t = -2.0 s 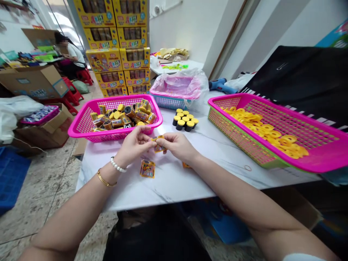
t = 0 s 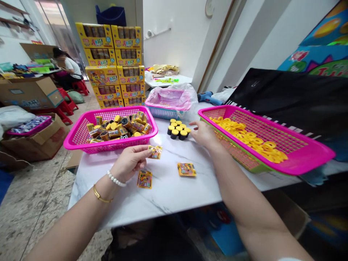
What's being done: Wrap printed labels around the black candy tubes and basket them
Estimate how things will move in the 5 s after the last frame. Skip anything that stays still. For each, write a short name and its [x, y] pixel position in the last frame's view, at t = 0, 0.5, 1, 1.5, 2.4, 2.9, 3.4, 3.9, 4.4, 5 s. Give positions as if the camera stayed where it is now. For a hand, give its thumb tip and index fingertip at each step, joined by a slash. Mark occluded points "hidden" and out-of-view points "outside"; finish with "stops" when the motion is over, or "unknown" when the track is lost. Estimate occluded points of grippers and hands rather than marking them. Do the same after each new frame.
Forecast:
yellow printed label sleeve: [156, 152] [150, 148] [148, 145] [149, 145] [144, 144] [146, 146] [148, 154] [146, 155] hidden hidden
black candy tube with yellow cap: hidden [182, 123] [159, 143] [156, 144] [145, 144] [148, 147] [149, 154] [147, 156] hidden hidden
left hand: [155, 151]/[153, 150] [147, 145]/[145, 147] [148, 143]/[145, 145] [147, 140]/[144, 144] [153, 154]/[149, 145] [151, 148]/[150, 145] [148, 142]/[149, 155] [147, 139]/[152, 156] [147, 191]/[145, 182] [147, 174]/[145, 173]
right hand: [191, 131]/[188, 125] [181, 125]/[182, 120] [157, 143]/[161, 139] [153, 150]/[160, 140] [150, 150]/[151, 153] [149, 156]/[151, 146] [152, 158]/[149, 148] [149, 158]/[148, 153] unknown

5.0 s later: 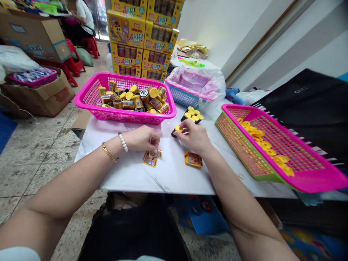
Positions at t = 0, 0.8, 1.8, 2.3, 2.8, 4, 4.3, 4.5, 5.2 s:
yellow printed label sleeve: [155, 154] hidden hidden hidden hidden [164, 145] [164, 129] [166, 133] [171, 130]
left hand: [154, 153]/[153, 152] [157, 145]/[156, 142] [161, 144]/[155, 139] unknown
right hand: [178, 131]/[182, 130] [195, 208]/[187, 202] outside/[130, 251] [118, 259]/[119, 244] [160, 203]/[163, 202] [167, 138]/[162, 145] [163, 129]/[164, 127] [166, 127]/[166, 131] [176, 123]/[172, 134]

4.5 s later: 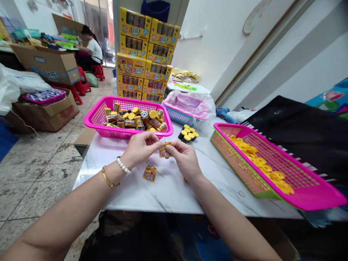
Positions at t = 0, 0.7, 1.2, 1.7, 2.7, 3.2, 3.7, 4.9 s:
yellow printed label sleeve: [165, 149] [170, 147] [163, 143] [160, 142] [165, 141] [159, 151] [159, 147] [162, 153]
black candy tube with yellow cap: [176, 147] [176, 147] [176, 147] [180, 140] [173, 144] [163, 151] [161, 147] [163, 153]
left hand: [165, 142]/[158, 145] [168, 142]/[167, 146] [167, 142]/[163, 144] [158, 140]/[157, 139] [165, 137]/[159, 139] [169, 154]/[163, 150] [170, 154]/[167, 145] [169, 140]/[161, 154]
right hand: [164, 145]/[165, 147] [173, 141]/[171, 151] [172, 143]/[170, 143] [180, 143]/[179, 135] [171, 151]/[178, 143] [162, 160]/[167, 147] [168, 154]/[166, 146] [164, 156]/[165, 149]

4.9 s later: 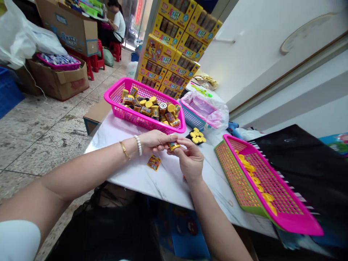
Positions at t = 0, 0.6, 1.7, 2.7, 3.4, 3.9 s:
yellow printed label sleeve: [173, 146] [174, 110] hidden hidden hidden hidden
black candy tube with yellow cap: [174, 146] [174, 110] hidden hidden hidden hidden
yellow printed label sleeve: [154, 162] [154, 162] [154, 161] [155, 157] [185, 144] [184, 142]
left hand: [184, 135]/[172, 146] [161, 163]/[158, 157] [155, 161]/[157, 156] [158, 154]/[159, 150] [186, 138]/[176, 133] [183, 142]/[177, 141]
right hand: [176, 149]/[178, 142] [165, 116]/[173, 97] [179, 159]/[174, 158] [176, 140]/[174, 146] [182, 140]/[176, 145] [184, 139]/[176, 145]

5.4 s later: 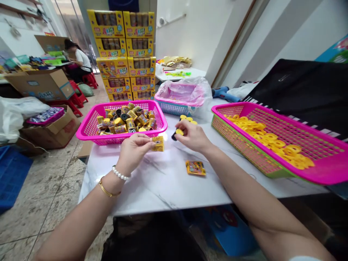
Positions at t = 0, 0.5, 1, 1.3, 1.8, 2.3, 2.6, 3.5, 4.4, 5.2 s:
yellow printed label sleeve: [158, 144] [160, 140] [153, 139] [154, 139] [155, 141] [158, 147] [153, 145] [163, 151] [157, 144] hidden
black candy tube with yellow cap: [177, 134] [166, 146] [171, 133] [166, 137] [165, 140] [162, 147] [156, 145] [165, 152] [158, 144] hidden
left hand: [156, 143]/[155, 143] [160, 141]/[158, 141] [155, 135]/[151, 139] [156, 137]/[151, 138] [156, 136]/[153, 141] [161, 142]/[158, 147] [163, 147]/[157, 141] [162, 145]/[161, 147] [148, 128]/[157, 142] [162, 142]/[159, 148]
right hand: [177, 134]/[175, 127] [163, 143]/[161, 147] [172, 135]/[166, 124] [168, 140]/[166, 132] [165, 145]/[165, 137] [164, 152]/[161, 147] [164, 149]/[162, 140] [166, 154]/[165, 146] [157, 148]/[156, 135] [161, 113]/[158, 104]

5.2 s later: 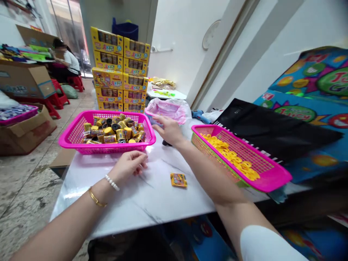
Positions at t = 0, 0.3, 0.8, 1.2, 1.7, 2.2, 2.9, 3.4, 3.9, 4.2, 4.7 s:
black candy tube with yellow cap: hidden [166, 137] [162, 154] [162, 156] [162, 156] [162, 156] [162, 156] [162, 156] [162, 156] [162, 156] hidden
stack of yellow printed labels: [178, 181] [178, 181] [180, 179] [173, 177] [173, 181] [173, 181] [173, 180] [171, 187] [171, 187] hidden hidden
small bunch of yellow printed labels: hidden hidden hidden hidden hidden hidden hidden [155, 175] [146, 182] stops
left hand: [152, 154]/[147, 159] [153, 166]/[148, 171] [177, 178]/[180, 177] [179, 183]/[170, 167] [176, 188]/[168, 179] [178, 193]/[167, 179] [176, 188]/[169, 179] [143, 167]/[145, 164] [138, 167]/[139, 169] [140, 165]/[139, 168] [144, 158]/[139, 164]
right hand: [151, 127]/[149, 118] [166, 142]/[165, 138] [162, 158]/[157, 153] [175, 148]/[174, 142] [174, 181]/[175, 178] [173, 179]/[177, 177] [174, 178]/[178, 180] [155, 177]/[161, 173] [147, 174]/[145, 173] [149, 178]/[150, 183] [149, 168]/[147, 170]

